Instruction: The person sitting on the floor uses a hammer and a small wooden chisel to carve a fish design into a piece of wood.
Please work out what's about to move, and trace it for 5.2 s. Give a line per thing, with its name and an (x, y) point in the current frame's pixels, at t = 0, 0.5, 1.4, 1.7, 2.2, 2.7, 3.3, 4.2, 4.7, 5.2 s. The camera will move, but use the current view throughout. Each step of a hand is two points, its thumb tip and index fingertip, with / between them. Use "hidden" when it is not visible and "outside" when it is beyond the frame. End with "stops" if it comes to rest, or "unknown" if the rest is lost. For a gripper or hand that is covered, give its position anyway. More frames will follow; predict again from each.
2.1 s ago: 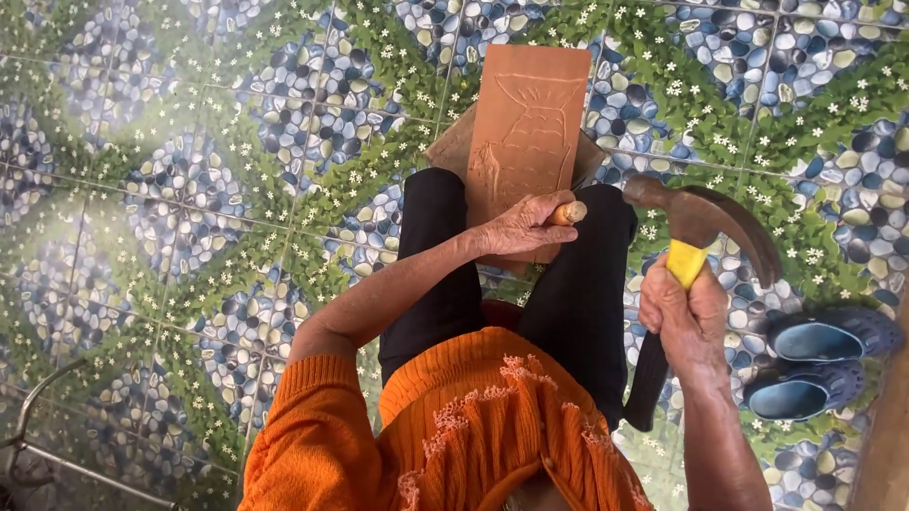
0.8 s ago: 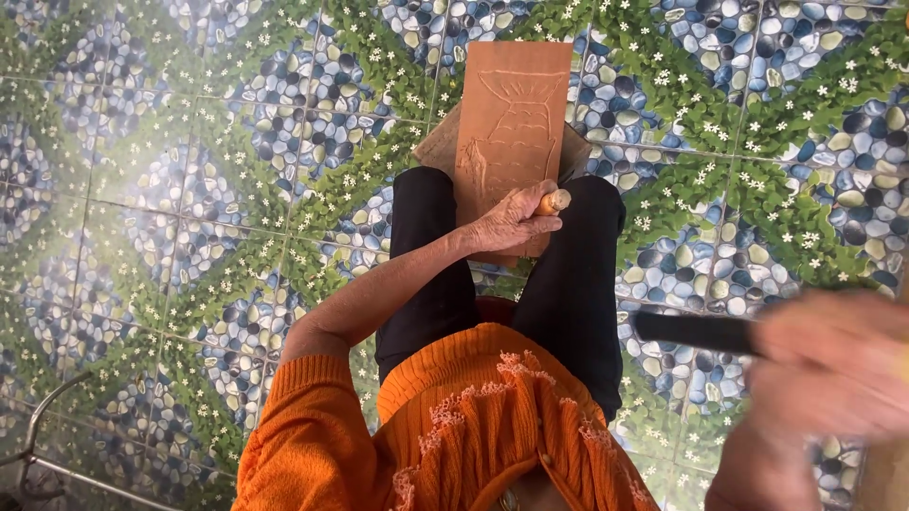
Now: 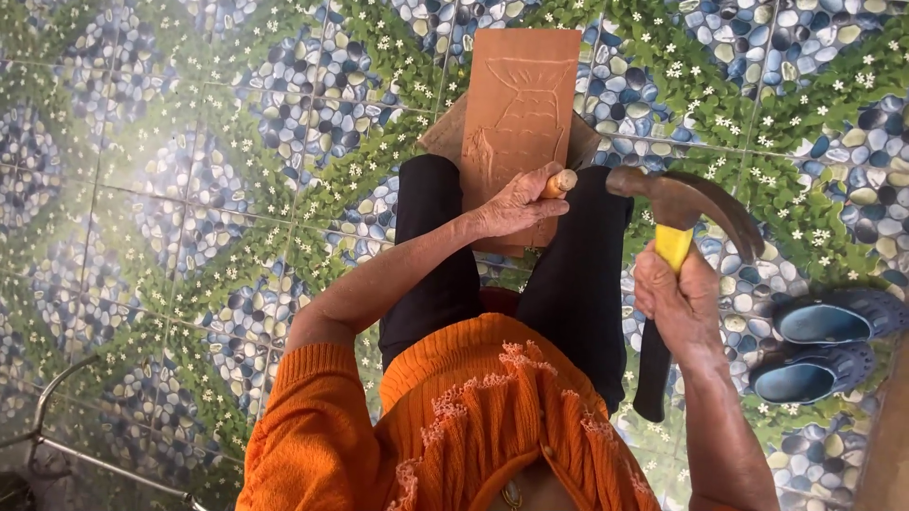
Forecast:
claw hammer with yellow and black handle: (670, 251) (642, 245) (765, 269) (737, 235) (646, 245) (652, 240) (837, 327) (682, 266) (620, 290) (608, 290)
small wooden-handled chisel: (555, 186) (557, 191) (559, 194) (556, 187) (558, 186) (555, 192) (554, 193) (576, 200) (542, 182) (496, 156)
left hand: (571, 206)/(565, 190) (573, 209)/(568, 192) (573, 214)/(570, 194) (569, 209)/(565, 191) (571, 208)/(567, 190) (569, 209)/(566, 191) (557, 214)/(561, 187) (582, 222)/(583, 205) (563, 198)/(557, 184) (516, 168)/(508, 161)
right hand: (647, 251)/(643, 263) (658, 228)/(654, 255) (737, 263)/(722, 285) (701, 237)/(701, 252) (626, 248)/(624, 261) (624, 244)/(624, 257) (847, 299)/(838, 336) (661, 266)/(656, 276) (610, 286)/(603, 299) (607, 278)/(597, 285)

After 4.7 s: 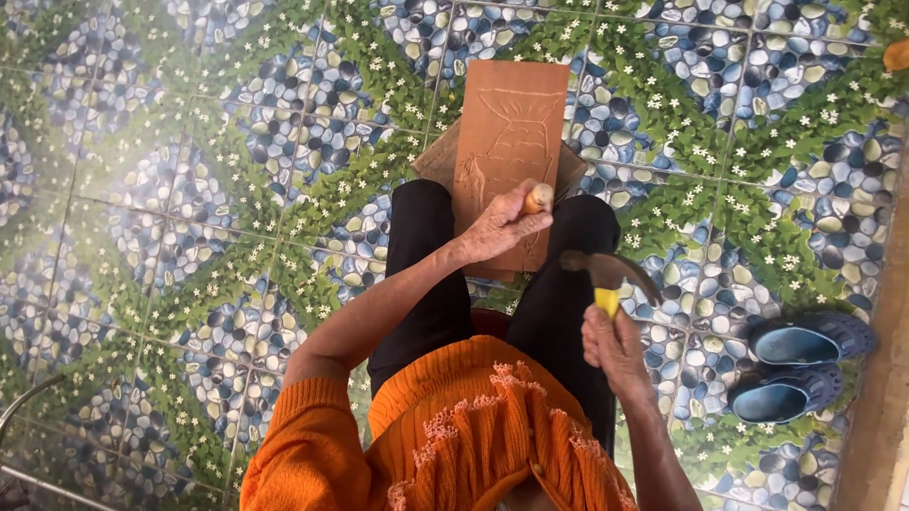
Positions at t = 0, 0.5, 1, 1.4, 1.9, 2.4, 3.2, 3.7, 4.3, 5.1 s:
claw hammer with yellow and black handle: (606, 309) (595, 309) (590, 299) (590, 299) (595, 298) (582, 276) (544, 271) (543, 269) (549, 285) (555, 287)
small wooden-handled chisel: (534, 203) (491, 177) (477, 182) (447, 237) (445, 220) (427, 261) (427, 248) (429, 246) (484, 188) (526, 212)
left hand: (555, 220)/(549, 206) (511, 190)/(502, 183) (502, 191)/(495, 185) (486, 238)/(480, 218) (454, 229)/(445, 215) (455, 243)/(446, 246) (461, 230)/(447, 223) (459, 232)/(449, 226) (499, 196)/(500, 198) (550, 229)/(534, 227)
right hand: (598, 305)/(590, 318) (594, 297)/(584, 304) (575, 298)/(577, 304) (573, 297)/(576, 305) (577, 296)/(578, 303) (562, 273)/(566, 276) (525, 264)/(526, 267) (531, 265)/(533, 270) (542, 290)/(541, 299) (548, 293)/(547, 306)

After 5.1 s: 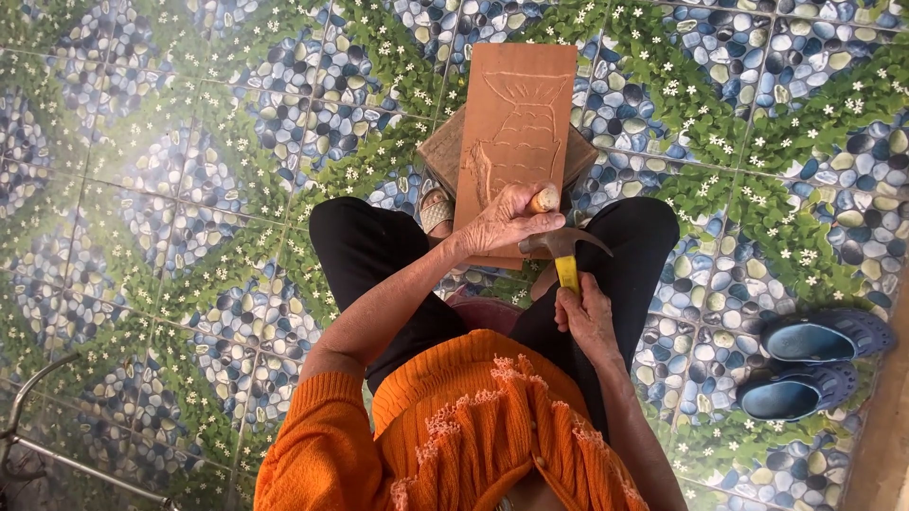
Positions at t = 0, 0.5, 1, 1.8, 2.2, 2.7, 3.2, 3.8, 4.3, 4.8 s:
claw hammer with yellow and black handle: (568, 281) (568, 280) (689, 280) (625, 281) (646, 281) (652, 275) (575, 226) (553, 204) (548, 197) (549, 183)
small wooden-handled chisel: (540, 204) (557, 216) (566, 214) (551, 218) (558, 212) (521, 174) (437, 156) (422, 226) (444, 255) (465, 256)
wooden board with fish carving: (513, 149) (513, 149) (513, 149) (513, 149) (513, 149) (513, 149) (513, 149) (509, 148) (498, 151) (487, 163)
left hand: (565, 222)/(547, 221) (576, 237)/(565, 228) (580, 239)/(573, 224) (568, 239)/(558, 231) (576, 234)/(564, 226) (547, 189)/(537, 188) (462, 167)/(452, 163) (451, 225)/(439, 199) (482, 240)/(470, 233) (504, 257)/(497, 236)
right hand: (560, 287)/(559, 300) (560, 286)/(560, 294) (666, 276)/(669, 271) (615, 286)/(625, 279) (634, 283)/(641, 275) (639, 279)/(639, 265) (560, 228)/(563, 224) (539, 211)/(549, 213) (537, 213)/(561, 194) (545, 198)/(562, 172)

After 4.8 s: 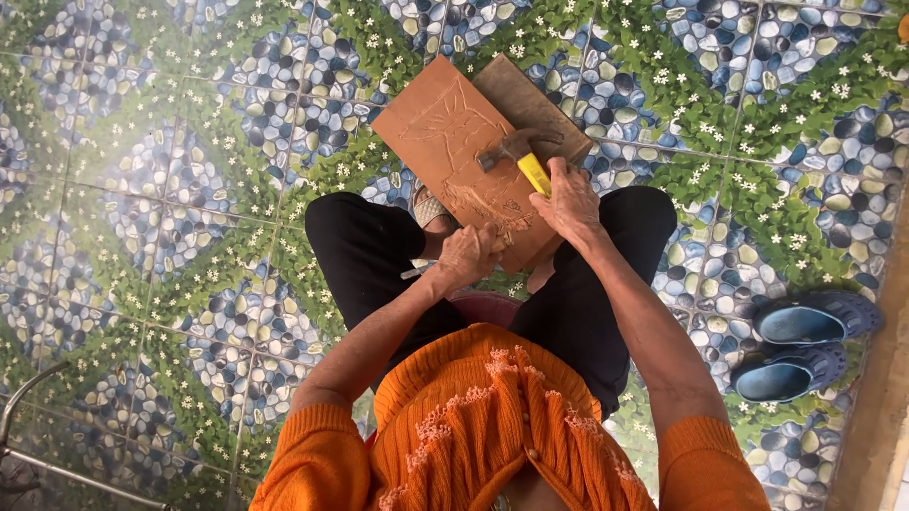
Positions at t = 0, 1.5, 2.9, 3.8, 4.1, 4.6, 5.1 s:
claw hammer with yellow and black handle: (540, 182) (631, 201) (634, 201) (632, 201) (622, 202) (608, 201) (624, 205)
small wooden-handled chisel: (457, 258) (536, 169) (553, 171) (561, 169) (571, 166) (577, 167) (579, 166)
wooden board with fish carving: (476, 165) (497, 181) stops
left hand: (497, 258)/(489, 236) (566, 179)/(560, 178) (583, 182)/(571, 184) (592, 180)/(579, 180) (603, 179)/(591, 177) stops
right hand: (536, 197)/(552, 170) (618, 206)/(621, 221) (620, 209)/(622, 226) (618, 210)/(621, 225) (607, 212)/(612, 225) (592, 213)/(596, 226) (606, 215)/(610, 226)

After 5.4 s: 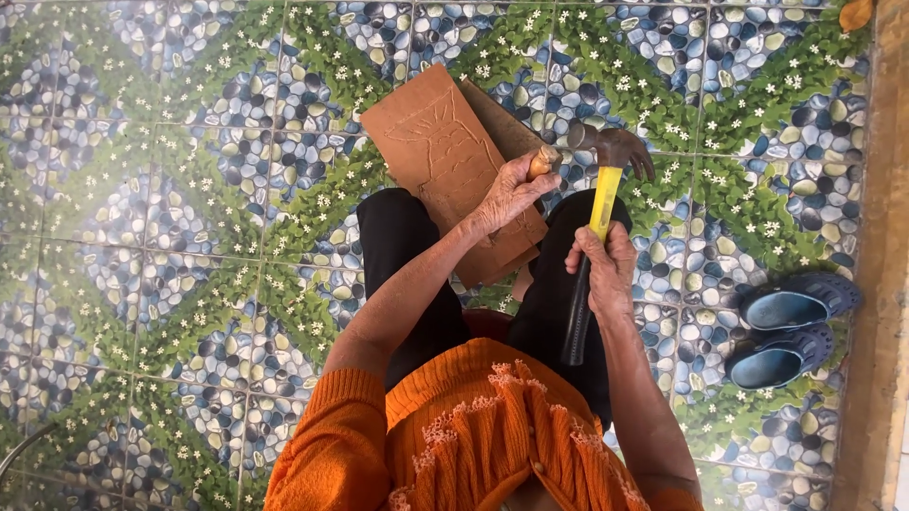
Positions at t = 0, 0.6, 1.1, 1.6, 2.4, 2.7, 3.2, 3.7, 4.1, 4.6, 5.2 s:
claw hammer with yellow and black handle: (602, 213) (591, 211) (641, 172) (670, 171) (715, 135) (677, 157) (704, 193) (712, 185) (658, 182) (645, 201) (831, 159)
small wooden-handled chisel: (540, 165) (536, 160) (535, 164) (538, 167) (537, 164) (531, 165) (526, 164) (533, 176) (524, 175) (529, 169) (533, 179)
left hand: (565, 180)/(554, 178) (559, 170)/(553, 166) (558, 174)/(550, 174) (552, 178)/(556, 171) (549, 179)/(555, 169) (550, 172)/(549, 166) (547, 177)/(536, 178) (556, 185)/(547, 187) (543, 180)/(536, 182) (555, 179)/(539, 182) (552, 186)/(546, 186)
right hand: (582, 229)/(585, 237) (572, 227)/(578, 232) (627, 196)/(643, 189) (648, 202)/(663, 176) (674, 171)/(693, 148) (661, 187)/(673, 166) (673, 222)/(686, 211) (686, 216)/(703, 178) (646, 211)/(661, 166) (632, 226)/(646, 186) (780, 176)/(806, 146)

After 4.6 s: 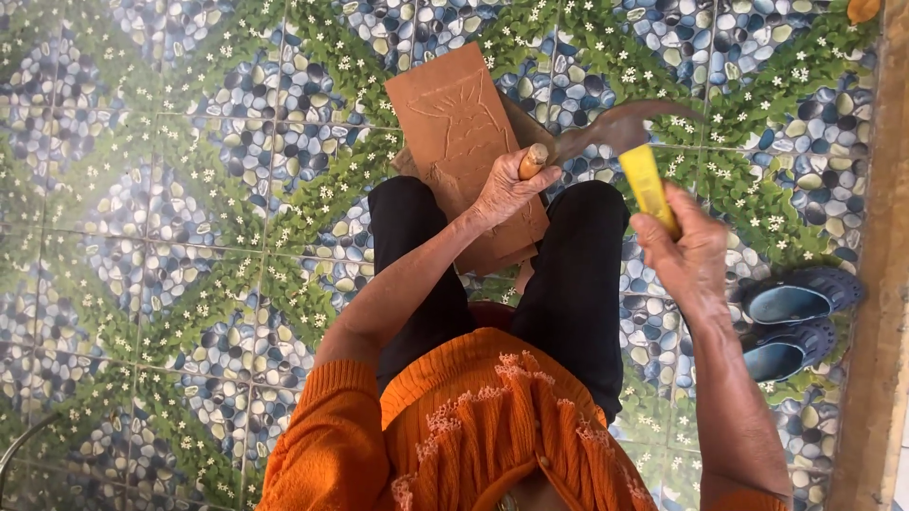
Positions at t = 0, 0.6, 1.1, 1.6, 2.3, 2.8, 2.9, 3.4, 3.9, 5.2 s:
claw hammer with yellow and black handle: (649, 194) (840, 151) (748, 173) (713, 191) (702, 185) (646, 170) (660, 164) (635, 174) (702, 165) (697, 194)
small wooden-handled chisel: (531, 163) (535, 173) (518, 159) (510, 159) (522, 164) (525, 167) (525, 162) (522, 166) (526, 172) (542, 180)
left hand: (558, 173)/(542, 176) (555, 180)/(549, 181) (541, 168)/(530, 168) (535, 164)/(529, 163) (546, 171)/(537, 172) (546, 174)/(538, 173) (545, 170)/(537, 167) (541, 171)/(531, 169) (538, 181)/(533, 173) (544, 195)/(554, 187)
right hand: (635, 220)/(650, 179) (787, 168)/(814, 137) (718, 197)/(732, 166) (689, 217)/(704, 183) (683, 212)/(699, 172) (644, 191)/(657, 152) (652, 187)/(670, 142) (631, 196)/(652, 154) (685, 190)/(694, 166) (669, 225)/(685, 187)

